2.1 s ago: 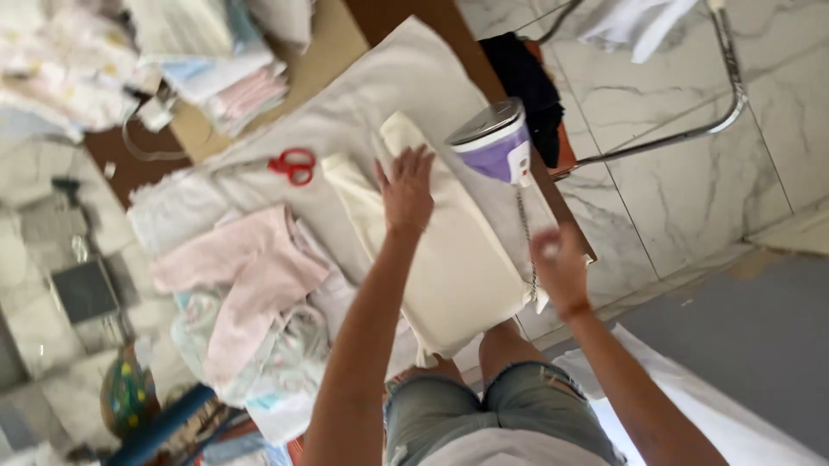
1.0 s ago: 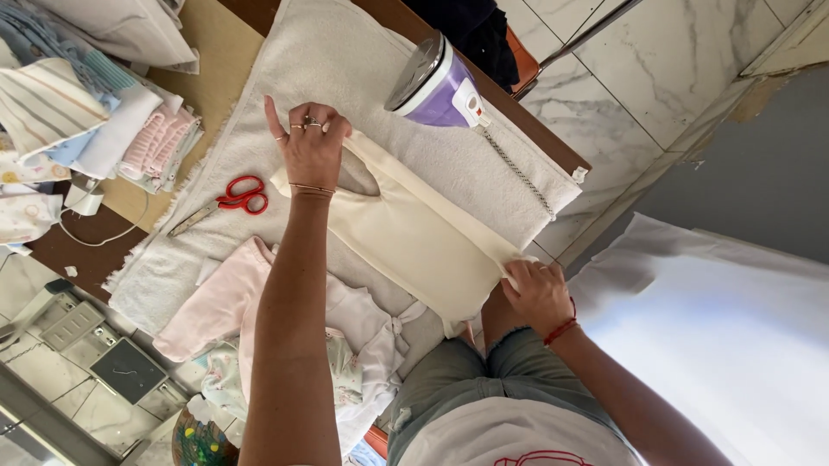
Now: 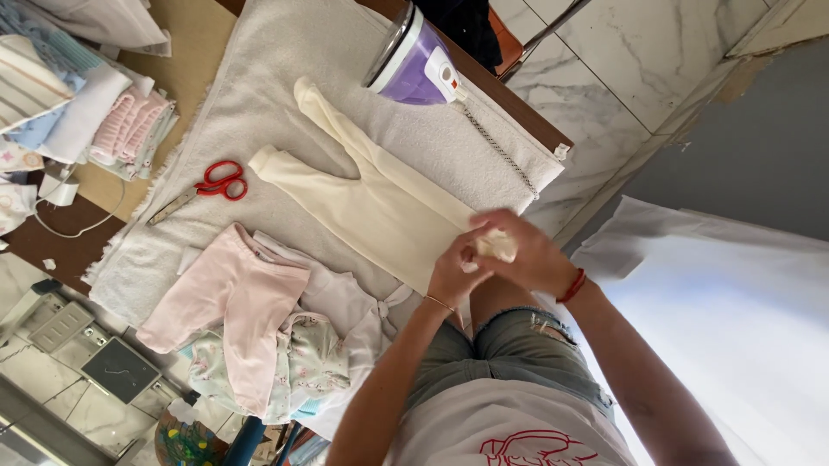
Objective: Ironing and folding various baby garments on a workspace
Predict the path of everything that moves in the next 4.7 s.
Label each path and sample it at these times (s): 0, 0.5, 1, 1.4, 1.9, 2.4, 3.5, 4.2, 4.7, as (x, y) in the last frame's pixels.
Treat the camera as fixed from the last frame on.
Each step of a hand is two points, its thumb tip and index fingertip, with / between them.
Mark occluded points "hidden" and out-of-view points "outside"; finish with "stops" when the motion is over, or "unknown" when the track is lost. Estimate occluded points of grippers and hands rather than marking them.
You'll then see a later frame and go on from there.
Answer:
cream baby onesie: (395, 217) (392, 217) (393, 214) (394, 215) (393, 215) (397, 217) (396, 214) (392, 210) (374, 225)
left hand: (495, 268)/(485, 243) (461, 238)/(443, 216) (464, 216)/(454, 213) (452, 214)/(446, 211) (465, 239)/(461, 200) (293, 182)/(272, 187) (483, 310)/(462, 293) (427, 273)/(431, 248) (336, 231)/(319, 220)
right hand: (480, 255)/(474, 222) (497, 245)/(499, 229) (493, 240)/(498, 228) (494, 236)/(500, 228) (478, 256)/(491, 250) (438, 320)/(443, 309) (491, 285)/(495, 287) (454, 288)/(454, 277) (391, 206)/(390, 199)

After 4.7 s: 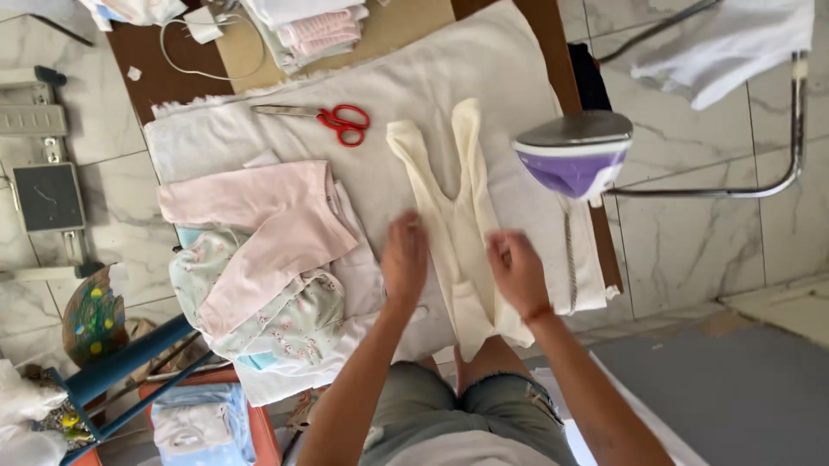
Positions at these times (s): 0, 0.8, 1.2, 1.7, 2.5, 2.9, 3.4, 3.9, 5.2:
cream baby onesie: (462, 249) (446, 219) (464, 261) (472, 264) (470, 262) (472, 252) (458, 217) (458, 217) (446, 213)
left hand: (424, 231)/(418, 212) (408, 138)/(405, 124) (435, 265)/(450, 251) (463, 201)/(480, 179) (446, 344)/(474, 307) (447, 291)/(451, 275) (421, 212)/(408, 213) (426, 205)/(415, 216) (455, 244)/(434, 215)
right hand: (489, 245)/(490, 238) (458, 103)/(461, 92) (481, 251)/(486, 239) (497, 231)/(486, 218) (518, 315)/(482, 298) (527, 271)/(513, 256) (493, 214)/(499, 198) (483, 196)/(494, 197) (468, 242)/(472, 209)

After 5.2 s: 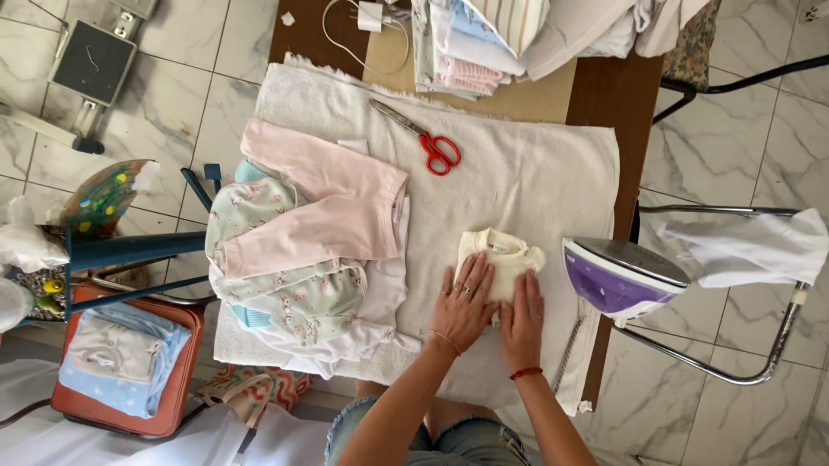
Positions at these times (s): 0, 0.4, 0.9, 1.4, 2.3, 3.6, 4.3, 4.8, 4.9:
cream baby onesie: (500, 269) (499, 286) (579, 151) (594, 116) stops
pink baby pants: (330, 197) (330, 197) (330, 197) (330, 197) (324, 205) (479, 303) (474, 300) (471, 288) (466, 290)
purple and white iron: (622, 277) (622, 277) (622, 277) (622, 277) (622, 277) (622, 277) (606, 327) (488, 370) (474, 367)
left hand: (497, 300)/(494, 266) (488, 280)/(466, 278) (395, 256)/(392, 255) (383, 345)/(381, 340) (379, 253)/(383, 222) (436, 249)/(460, 242) (442, 295)/(419, 281) (430, 286)/(417, 269) (429, 282)/(417, 264)
right hand: (506, 303)/(522, 276) (512, 287)/(510, 289) (586, 167)/(595, 142) (524, 181)/(523, 177) (437, 283)/(436, 276) (546, 407)/(542, 396) (590, 355)/(610, 345) (475, 388)/(495, 390) (463, 388)/(486, 386)

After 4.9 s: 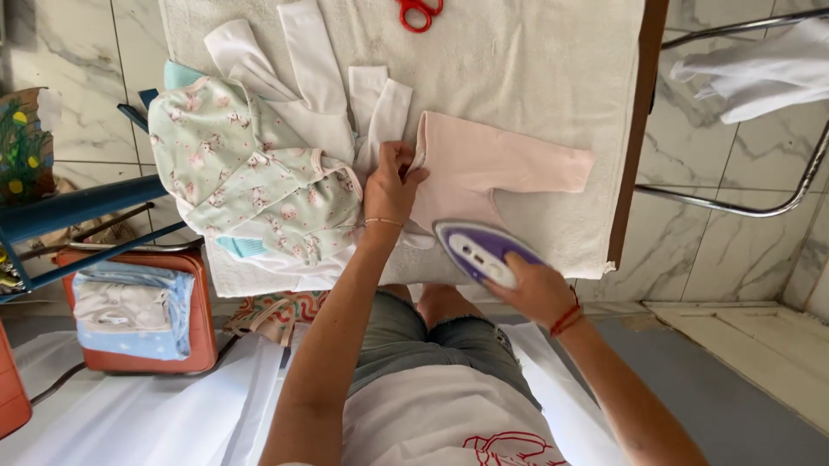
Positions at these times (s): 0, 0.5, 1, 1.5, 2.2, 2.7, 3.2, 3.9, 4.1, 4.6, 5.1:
pink baby pants: (469, 175) (467, 170) (470, 169) (473, 178) (468, 181) (456, 187) (448, 192) (452, 190) (447, 192) (452, 187) (446, 197)
purple and white iron: (490, 255) (472, 237) (476, 232) (501, 259) (568, 137) (536, 179) (510, 162) (553, 175) (509, 171) (544, 173) (479, 158)
left hand: (425, 173)/(407, 155) (421, 171)/(408, 156) (414, 161)/(407, 151) (444, 154)/(418, 150) (487, 199)/(477, 188) (453, 248)/(440, 187) (456, 249)/(425, 193) (420, 130)/(406, 117) (409, 127)/(398, 124) stops
right hand: (481, 278)/(505, 272) (471, 267)/(496, 255) (463, 257)/(491, 257) (493, 282)/(518, 273) (572, 167)/(605, 142) (542, 204)/(560, 174) (511, 185)/(533, 162) (549, 198)/(575, 178) (506, 194)/(533, 176) (533, 193)/(565, 182) (474, 179)/(504, 163)

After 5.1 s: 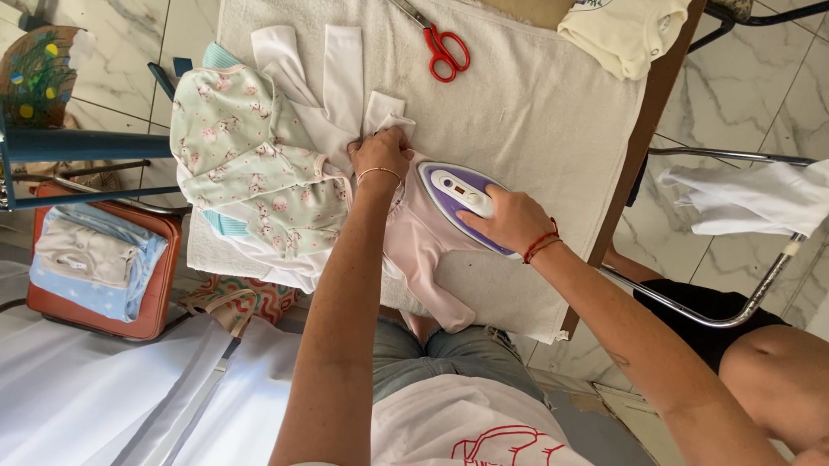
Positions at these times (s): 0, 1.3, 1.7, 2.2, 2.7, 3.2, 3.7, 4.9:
pink baby pants: (430, 230) (439, 229) (451, 266) (486, 267) (485, 230) (457, 245) (449, 242) (488, 216)
purple and white iron: (466, 202) (569, 134) (581, 135) stops
left hand: (409, 156)/(404, 153) (408, 219)/(391, 193) (464, 275)/(444, 257) (494, 301)/(500, 269) (468, 233)/(470, 199) (398, 294)/(403, 295) (399, 285)/(379, 268) (458, 245)/(468, 225)
right hand: (458, 219)/(488, 213) (562, 127)/(601, 114) (438, 289)/(448, 237) (488, 274)/(504, 245) (520, 241)/(531, 215) (477, 287)/(478, 276) (425, 250)/(433, 214) (489, 229)/(519, 205)

